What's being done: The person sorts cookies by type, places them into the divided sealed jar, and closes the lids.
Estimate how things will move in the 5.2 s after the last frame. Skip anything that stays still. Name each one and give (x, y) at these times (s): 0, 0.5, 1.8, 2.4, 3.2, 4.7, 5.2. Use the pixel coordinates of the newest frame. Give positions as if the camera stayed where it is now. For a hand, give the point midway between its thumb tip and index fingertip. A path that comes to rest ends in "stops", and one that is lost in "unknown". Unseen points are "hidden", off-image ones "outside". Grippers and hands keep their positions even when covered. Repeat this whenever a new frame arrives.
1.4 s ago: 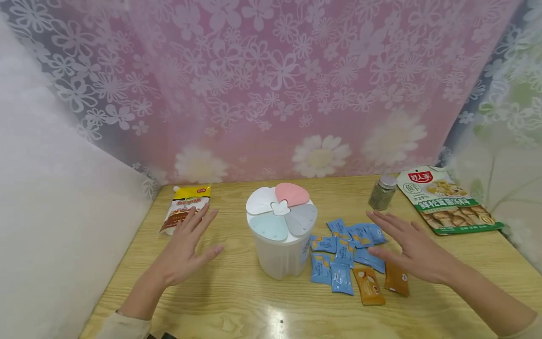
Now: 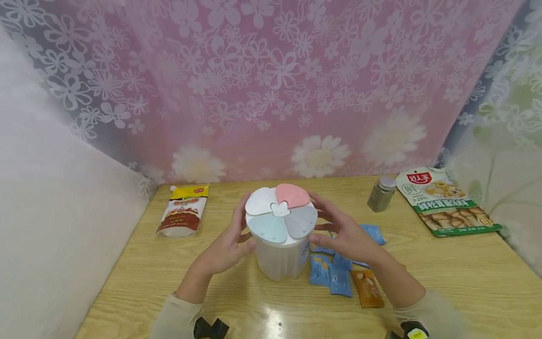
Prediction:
left hand: (260, 213) (262, 210) (274, 221) (272, 214) (267, 206) stops
right hand: (315, 215) (312, 216) (307, 220) (308, 221) (310, 220) (368, 263) (367, 272)

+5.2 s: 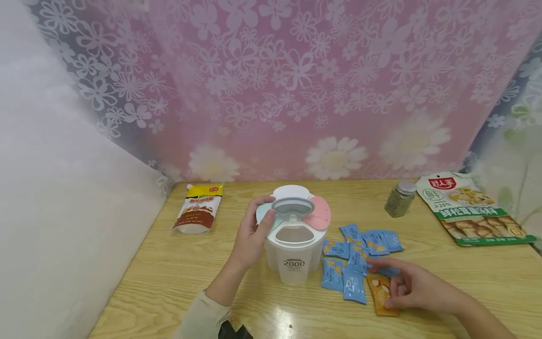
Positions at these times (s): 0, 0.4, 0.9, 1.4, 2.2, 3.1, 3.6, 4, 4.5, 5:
orange cookie packet: (383, 295) (383, 294) (381, 284) (383, 273) (367, 240) (319, 222) (299, 232) hidden hidden hidden
right hand: (382, 278) (377, 281) (386, 282) (389, 270) (372, 239) (321, 225) (312, 227) (326, 230) (359, 249) (396, 259)

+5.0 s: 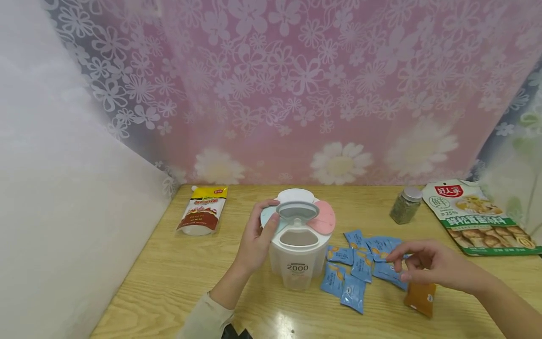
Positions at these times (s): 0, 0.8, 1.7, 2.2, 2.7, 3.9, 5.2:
orange cookie packet: (420, 297) (420, 297) (418, 292) (420, 287) (418, 275) (372, 246) (299, 240)
right hand: (402, 265) (419, 273) (420, 279) (424, 280) (425, 267) (381, 241) (325, 228)

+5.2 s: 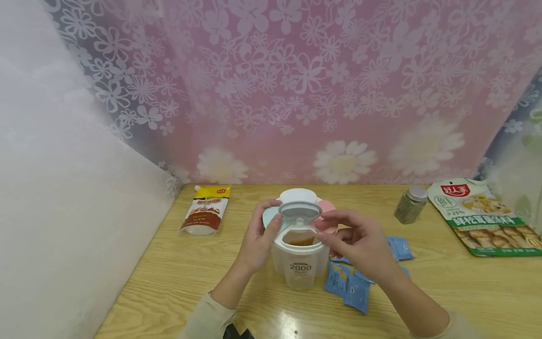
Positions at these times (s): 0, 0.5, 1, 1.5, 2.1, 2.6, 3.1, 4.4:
left hand: (286, 209) (282, 208) (292, 216) (291, 218) (274, 206) (282, 212) (294, 224) (280, 205)
right hand: (328, 228) (325, 232) (325, 219) (325, 219) (331, 220) (327, 221) (328, 220) (340, 230)

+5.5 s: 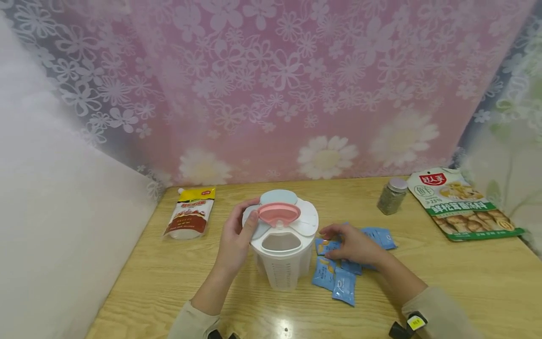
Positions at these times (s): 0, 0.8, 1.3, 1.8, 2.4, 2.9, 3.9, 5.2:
blue cookie packet: (329, 248) (334, 243) (333, 240) (337, 237) (307, 225) (283, 235) (280, 277) (280, 277)
right hand: (328, 244) (333, 235) (338, 231) (346, 228) (322, 212) (299, 224) (325, 233) (330, 259)

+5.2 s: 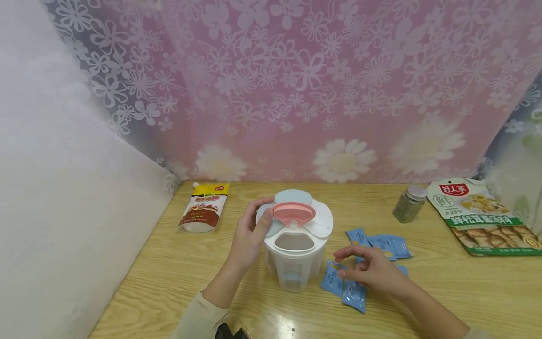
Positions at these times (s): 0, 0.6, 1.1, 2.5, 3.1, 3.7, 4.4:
blue cookie packet: (334, 278) (335, 277) (337, 272) (352, 242) (321, 225) (292, 229) hidden
right hand: (343, 263) (339, 270) (343, 261) (364, 230) (334, 211) (307, 217) (316, 230)

